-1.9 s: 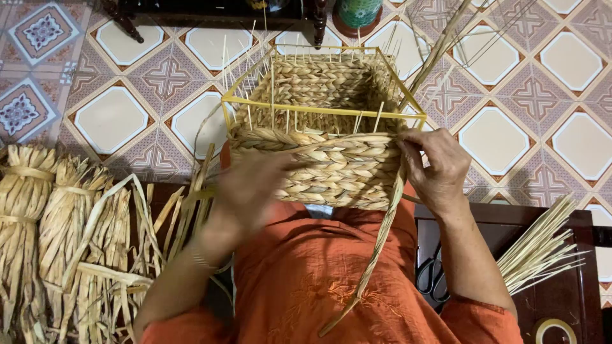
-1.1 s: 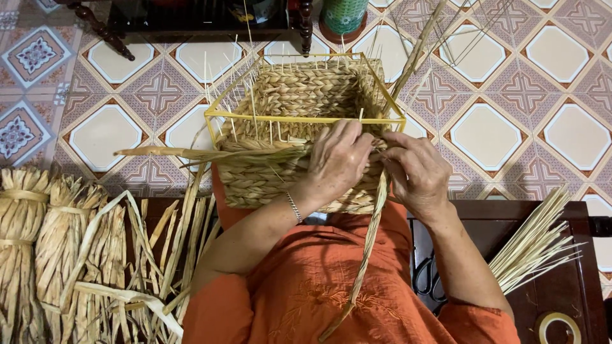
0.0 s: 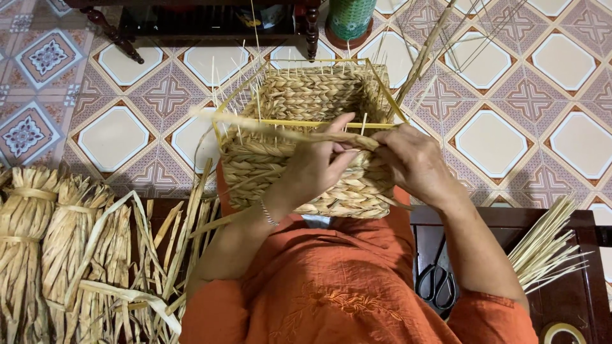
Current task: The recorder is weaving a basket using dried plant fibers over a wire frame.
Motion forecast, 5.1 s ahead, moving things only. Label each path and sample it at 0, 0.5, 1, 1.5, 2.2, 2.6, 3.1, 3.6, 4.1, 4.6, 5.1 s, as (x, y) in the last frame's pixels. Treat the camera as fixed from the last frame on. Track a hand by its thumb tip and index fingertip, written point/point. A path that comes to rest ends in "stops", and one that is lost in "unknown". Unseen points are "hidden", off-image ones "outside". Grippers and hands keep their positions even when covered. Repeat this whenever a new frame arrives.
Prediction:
twisted tan fiber strand: (301, 135) (300, 134) (331, 191) (330, 182) (302, 174) (297, 165) stops
broad greenish-tan fiber strand: (229, 219) (229, 219) (229, 219) (229, 219) (274, 201) (191, 128) (338, 189) (342, 178) (339, 185) (358, 172) (308, 115)
left hand: (355, 148)/(354, 121) (359, 141)/(359, 134) (347, 154)/(347, 144) (314, 170)/(312, 173) (296, 191)/(305, 185) (209, 120)/(213, 122) (351, 173)/(358, 164) (336, 149)/(355, 138) (344, 149)/(367, 152) (357, 126)/(348, 135) (276, 76)/(252, 53)
right hand: (376, 153)/(375, 141) (379, 141)/(379, 133) (370, 152)/(363, 148) (369, 136)/(372, 148) (360, 154)/(352, 139) (356, 159)/(361, 154) (358, 165)/(370, 153) (355, 160)/(359, 144) (352, 170)/(361, 149) (386, 170)/(396, 172) (362, 153)/(367, 148)

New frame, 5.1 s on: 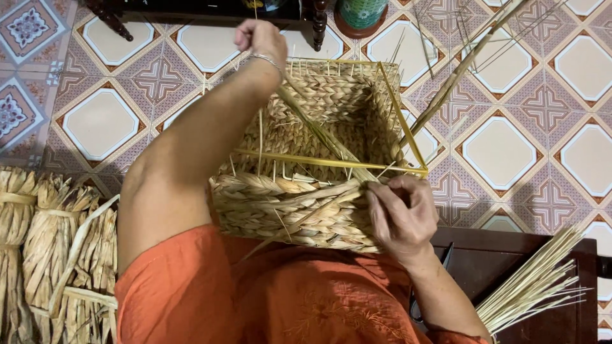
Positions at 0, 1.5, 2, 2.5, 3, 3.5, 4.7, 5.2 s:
woven basket with yellow wire frame: (314, 156) (318, 151) (319, 152) (318, 150) (314, 154) (319, 144) (318, 151) (317, 161)
twisted tan fiber strand: (306, 218) (306, 218) (306, 218) (306, 218) (306, 218) (306, 218) (263, 145) (312, 138)
broad greenish-tan fiber strand: (311, 124) (336, 169) (349, 188) (312, 246) (312, 275) (420, 269) (451, 276) (451, 276)
left hand: (279, 76)/(252, 50) (311, 178)/(307, 162) (327, 170)/(317, 168) (344, 270)/(353, 259) (356, 293)/(389, 273) (346, 272)/(352, 252) (325, 131)/(332, 129) (343, 140)/(354, 131)
right hand: (367, 187)/(373, 184) (422, 207)/(422, 202) (417, 210)/(415, 205) (359, 215)/(348, 213) (374, 200)/(364, 201) (412, 191)/(406, 181) (437, 171)/(444, 169) (346, 148)/(335, 135)

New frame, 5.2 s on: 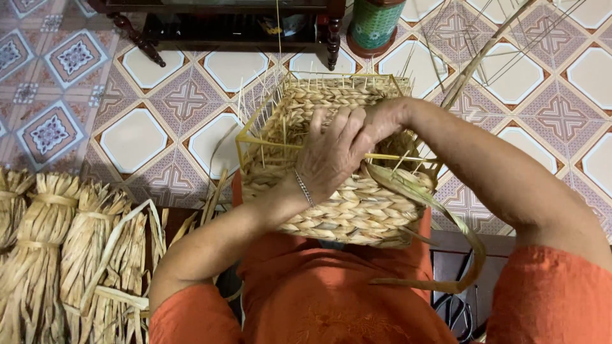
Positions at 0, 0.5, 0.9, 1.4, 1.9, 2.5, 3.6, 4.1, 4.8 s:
woven basket with yellow wire frame: (335, 160) (338, 153) (332, 153) (330, 151) (327, 152) (322, 153) (334, 150) (333, 155) (335, 155)
twisted tan fiber strand: (333, 128) (385, 118) (433, 108) (444, 130) (441, 126) hidden hidden hidden hidden
broad greenish-tan fiber strand: (473, 244) (473, 244) (473, 244) (473, 244) (473, 244) (473, 244) (427, 246) (408, 239) (501, 239)
left hand: (359, 137)/(369, 127) (366, 134)/(376, 123) (370, 144)/(382, 148) (386, 162)/(390, 163) (384, 153)/(403, 135) (362, 144)/(388, 134) (386, 152)/(390, 138) (374, 167)/(381, 164) (398, 192)/(398, 175)
right hand: (361, 148)/(350, 138) (373, 138)/(365, 131) (408, 136)/(423, 135) (469, 122)/(491, 117) (392, 171)/(398, 150) (391, 155)/(397, 155) (414, 200)/(418, 196) (391, 188)/(402, 166) (406, 209)/(414, 197)

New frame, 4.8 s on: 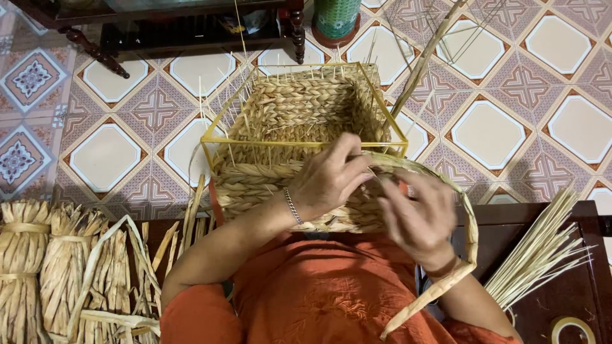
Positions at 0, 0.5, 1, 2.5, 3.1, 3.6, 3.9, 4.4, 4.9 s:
twisted tan fiber strand: hidden (385, 193) (391, 181) hidden hidden (396, 157) (403, 157) (388, 152) (377, 149)
broad greenish-tan fiber strand: (469, 215) (481, 193) (480, 217) (413, 185) (415, 195) (417, 195) (410, 185) (392, 189) (392, 189)
left hand: (372, 179)/(370, 161) (364, 171)/(372, 161) (369, 144)/(375, 127) (381, 166)/(377, 157) (379, 149)/(377, 130) (379, 152)/(368, 154) (374, 150)/(365, 148) (335, 137)/(338, 122) (197, 228)/(182, 220)
right hand: (380, 195)/(386, 182) (389, 164)/(420, 176) (404, 182)/(419, 176) (395, 154)/(406, 160) (396, 158)/(402, 164) (412, 163)/(416, 161) (404, 208)/(420, 195) (404, 161)/(415, 143) (402, 147)/(401, 144)

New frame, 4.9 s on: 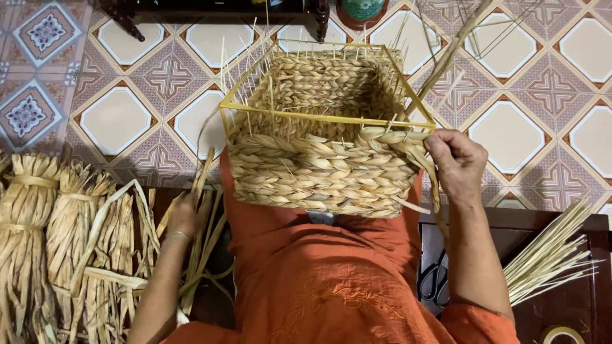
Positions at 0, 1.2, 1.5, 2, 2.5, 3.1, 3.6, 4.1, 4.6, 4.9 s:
twisted tan fiber strand: (406, 140) (430, 149) (430, 149) (433, 151) hidden hidden hidden hidden hidden hidden
broad greenish-tan fiber strand: (432, 182) (432, 182) (432, 182) (447, 203) (440, 191) (432, 179) (526, 210) (435, 150) (433, 176) (429, 188)
golden-brown fiber strand: (199, 186) (396, 200) (492, 221) outside (579, 205) (560, 195) (523, 209) (549, 185) (519, 178) (506, 175)
left hand: (208, 203)/(194, 193) (359, 188)/(353, 194) (393, 209)/(396, 186) (389, 144)/(396, 136) (393, 174)/(395, 153) (402, 121)/(426, 107) (395, 144)/(393, 142) (399, 150)/(398, 142) (394, 151)/(408, 148) (396, 154)/(403, 155)
right hand: (431, 140)/(429, 138) (415, 184)/(410, 183) (478, 188)/(467, 186) (595, 151)/(584, 143) (404, 156)/(418, 156) (411, 197)/(438, 180) (553, 194)/(565, 187) (414, 171)/(422, 152) (397, 176)/(418, 162) (436, 177)/(427, 166)

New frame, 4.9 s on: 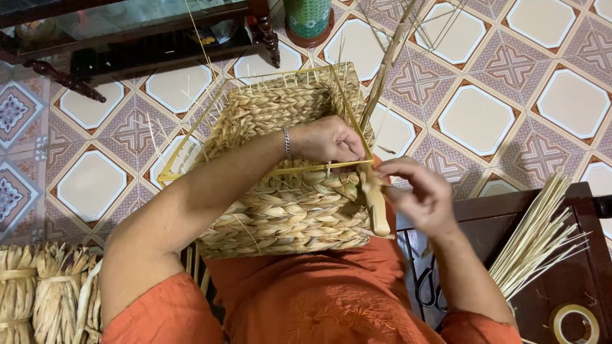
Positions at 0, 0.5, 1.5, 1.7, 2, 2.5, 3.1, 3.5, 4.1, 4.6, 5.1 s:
woven basket with yellow wire frame: (277, 163) (278, 160) (279, 152) (279, 151) (279, 151) (282, 154) (283, 156) (280, 155) (220, 180) (226, 169) (315, 147)
broad greenish-tan fiber strand: (377, 203) (368, 184) (423, 114) (451, 134) (427, 127) (403, 160) (406, 172) (312, 177) (162, 185) stops
golden-brown fiber strand: (405, 202) (401, 193) (412, 192) (412, 192) (412, 192) (413, 190) (416, 151) (410, 212) (195, 232) stops
left hand: (355, 165)/(362, 164) (358, 157)/(335, 157) (359, 167)/(361, 137) (361, 172)/(351, 168) (364, 170)/(366, 161) (371, 164)/(366, 167) (373, 166)/(356, 174) (373, 157)/(368, 164) (234, 149)/(210, 167) (102, 176)/(104, 183) (210, 148)/(207, 150)
right hand: (392, 183)/(381, 174) (370, 169)/(368, 159) (437, 103)/(431, 103) (474, 123)/(468, 120) (467, 154)/(454, 172) (403, 194)/(407, 187) (389, 149)/(391, 146) (367, 149)/(373, 163) (350, 118)/(352, 120) (333, 105)/(332, 106) (426, 121)/(429, 123)

